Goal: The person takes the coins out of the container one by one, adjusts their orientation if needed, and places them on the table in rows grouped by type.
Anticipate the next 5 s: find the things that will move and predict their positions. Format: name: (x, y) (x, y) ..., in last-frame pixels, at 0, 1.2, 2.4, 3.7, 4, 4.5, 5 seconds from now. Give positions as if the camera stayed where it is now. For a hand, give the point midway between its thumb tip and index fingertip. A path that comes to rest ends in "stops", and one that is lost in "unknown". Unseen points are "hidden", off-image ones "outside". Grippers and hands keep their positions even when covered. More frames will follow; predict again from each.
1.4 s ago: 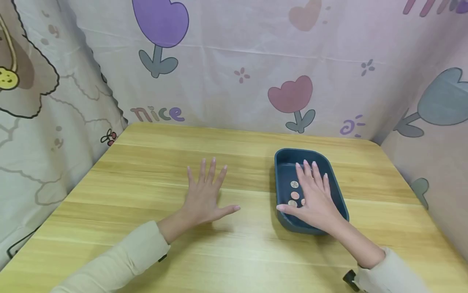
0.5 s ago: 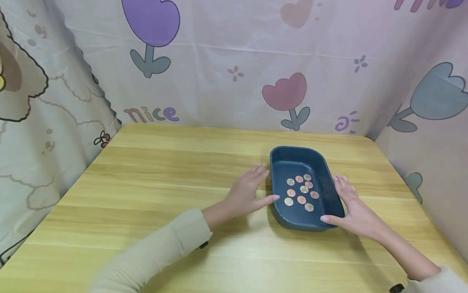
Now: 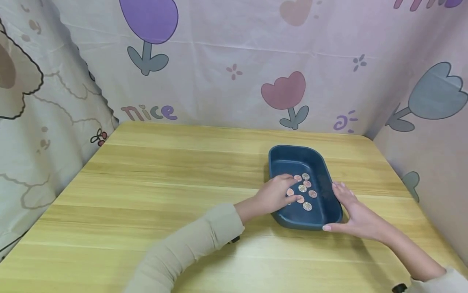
gold coin: hidden hidden (292, 183) (252, 177) stops
left hand: (296, 192) (288, 197) (285, 183) (243, 178) (243, 179) (254, 165) (291, 173)

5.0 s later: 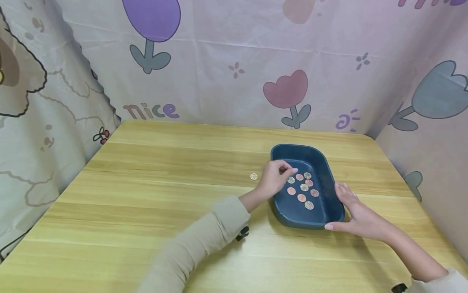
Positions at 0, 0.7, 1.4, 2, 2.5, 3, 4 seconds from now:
gold coin: (309, 205) (309, 205) (311, 207) (318, 202) (318, 187) (290, 173) (236, 175)
left hand: (292, 172) (311, 201) (306, 210) (314, 200) (313, 186) (284, 172) (229, 174)

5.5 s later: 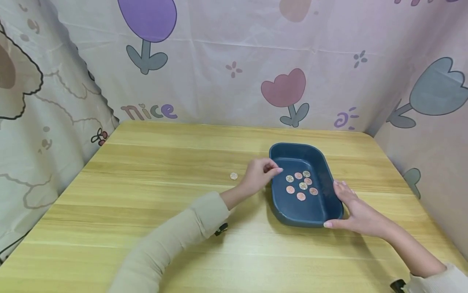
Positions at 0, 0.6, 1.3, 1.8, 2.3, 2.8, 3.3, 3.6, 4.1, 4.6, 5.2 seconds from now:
copper coin: (301, 196) (301, 196) (301, 196) (303, 197) (306, 189) (288, 174) (261, 169) (251, 181) (252, 191) stops
left hand: (277, 172) (307, 181) (298, 199) (298, 193) (300, 187) (281, 174) (254, 170) (243, 182) (243, 193) (247, 187) (290, 172)

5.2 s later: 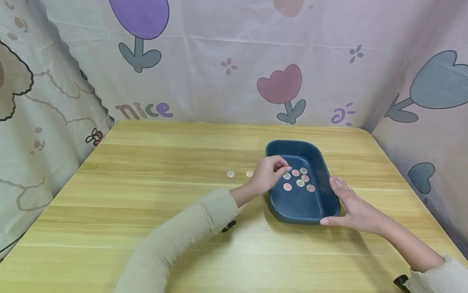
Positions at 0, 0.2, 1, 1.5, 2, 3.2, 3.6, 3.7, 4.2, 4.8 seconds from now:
copper coin: (287, 187) (287, 187) (291, 189) (293, 187) (300, 184) (242, 180) (233, 188) (232, 188) (231, 190) hidden
left hand: (286, 170) (294, 173) (289, 185) (289, 185) (290, 184) (235, 182) (224, 190) (222, 192) (219, 192) (244, 176)

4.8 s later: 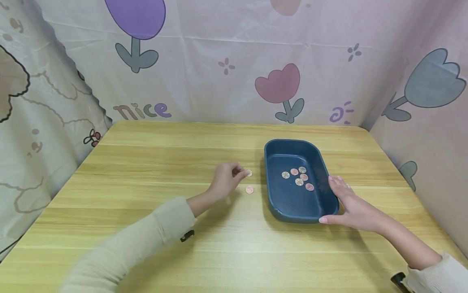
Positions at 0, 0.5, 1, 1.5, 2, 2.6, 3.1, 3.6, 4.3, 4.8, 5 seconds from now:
gold coin: (286, 175) (286, 175) (286, 175) hidden hidden (289, 178) (290, 178) (292, 175) (268, 174) (233, 173) (220, 173)
left hand: (242, 176) (272, 171) (291, 168) (284, 171) (284, 174) (284, 176) (287, 174) (289, 174) (261, 175) (226, 173) (212, 174)

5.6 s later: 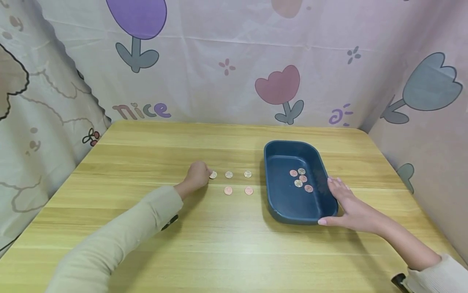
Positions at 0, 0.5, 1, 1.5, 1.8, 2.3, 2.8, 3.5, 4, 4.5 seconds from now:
left hand: (204, 177) (203, 174) (232, 165) (271, 170) (293, 171) (301, 176) (297, 182) (294, 185) (291, 183) (292, 180)

